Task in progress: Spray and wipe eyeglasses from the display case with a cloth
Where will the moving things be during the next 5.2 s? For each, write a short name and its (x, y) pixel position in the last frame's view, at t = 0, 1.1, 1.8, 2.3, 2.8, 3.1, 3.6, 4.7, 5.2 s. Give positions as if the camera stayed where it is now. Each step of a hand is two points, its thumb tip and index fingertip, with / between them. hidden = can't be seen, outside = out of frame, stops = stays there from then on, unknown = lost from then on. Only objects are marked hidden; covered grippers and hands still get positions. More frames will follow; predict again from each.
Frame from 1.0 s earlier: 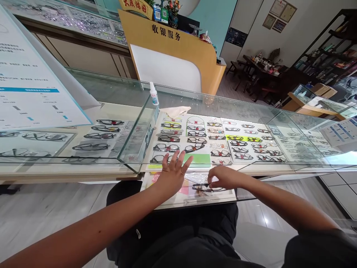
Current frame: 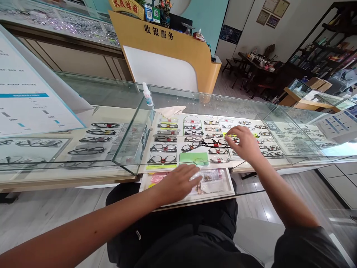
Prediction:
dark eyeglasses with orange tag: (191, 147) (196, 144) (222, 181) (221, 131) (220, 133) (215, 132) stops
left hand: (190, 180)/(197, 177) (192, 145)/(193, 144) (216, 180)/(214, 181) (217, 130)/(216, 130) (219, 132)/(218, 131) (235, 181)/(229, 183) (198, 150)/(199, 148) (195, 139)/(196, 139) (199, 139)/(200, 138)
right hand: (227, 136)/(226, 136) (243, 134)/(243, 134) stops

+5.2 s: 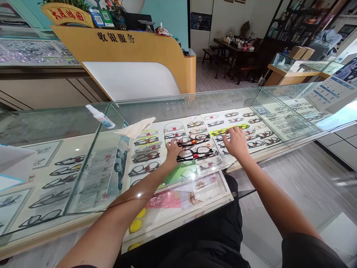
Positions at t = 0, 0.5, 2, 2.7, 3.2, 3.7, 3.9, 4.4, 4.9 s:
bunch of two dark-framed eyeglasses: (181, 145) hidden (196, 124) (192, 126) stops

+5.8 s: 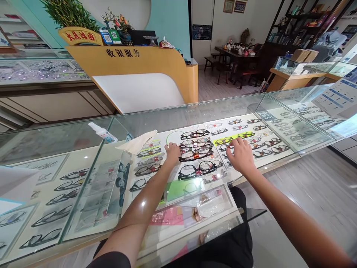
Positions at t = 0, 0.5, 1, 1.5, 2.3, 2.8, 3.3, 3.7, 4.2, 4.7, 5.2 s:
bunch of clear and thin-framed eyeglasses: hidden hidden (193, 185) (207, 238) (198, 119) (199, 123) (199, 123) (198, 124) (193, 127) stops
right hand: (229, 148)/(230, 147) (229, 147)/(229, 147) (229, 147)/(230, 146) (229, 147)/(230, 146) (229, 147)/(230, 146) (229, 147)/(229, 146) (228, 147)/(229, 146) (229, 147)/(229, 146) (230, 147)/(231, 145) (149, 255)/(146, 253) (146, 207)/(147, 198)

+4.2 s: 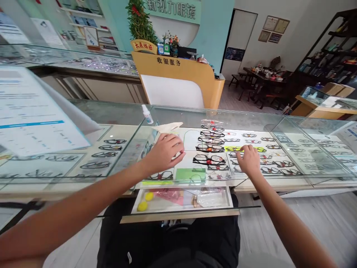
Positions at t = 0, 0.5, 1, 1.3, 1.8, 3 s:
left hand: (185, 152)/(182, 154) (140, 189)/(137, 176) (139, 198)/(132, 178) (138, 195)/(133, 177) (137, 194)/(133, 178) (124, 198)/(132, 178)
right hand: (240, 151)/(241, 151) (165, 200)/(161, 201) (158, 181)/(160, 175) (160, 177)/(162, 175) (162, 171)/(164, 170) (159, 175)/(161, 180)

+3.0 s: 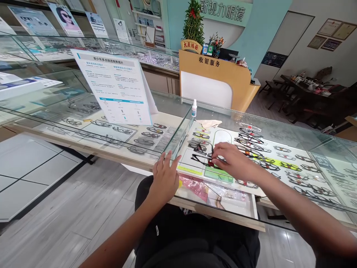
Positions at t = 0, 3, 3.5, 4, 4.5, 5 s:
black round eyeglasses with red tag: (205, 162) (207, 150) stops
dark brown eyeglasses: (197, 147) hidden hidden (183, 151) (191, 171) (202, 190)
left hand: (174, 172)/(180, 158) (183, 170)/(175, 160) (182, 170)/(176, 160) (175, 169)/(174, 157) (178, 169)/(176, 158) (179, 169)/(176, 158)

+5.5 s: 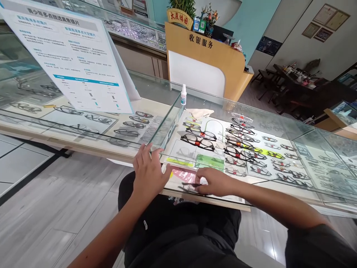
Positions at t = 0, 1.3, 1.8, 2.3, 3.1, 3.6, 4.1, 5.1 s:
dark brown eyeglasses: (192, 186) (205, 127) stops
right hand: (196, 192)/(199, 188) (206, 192)/(205, 194) unknown

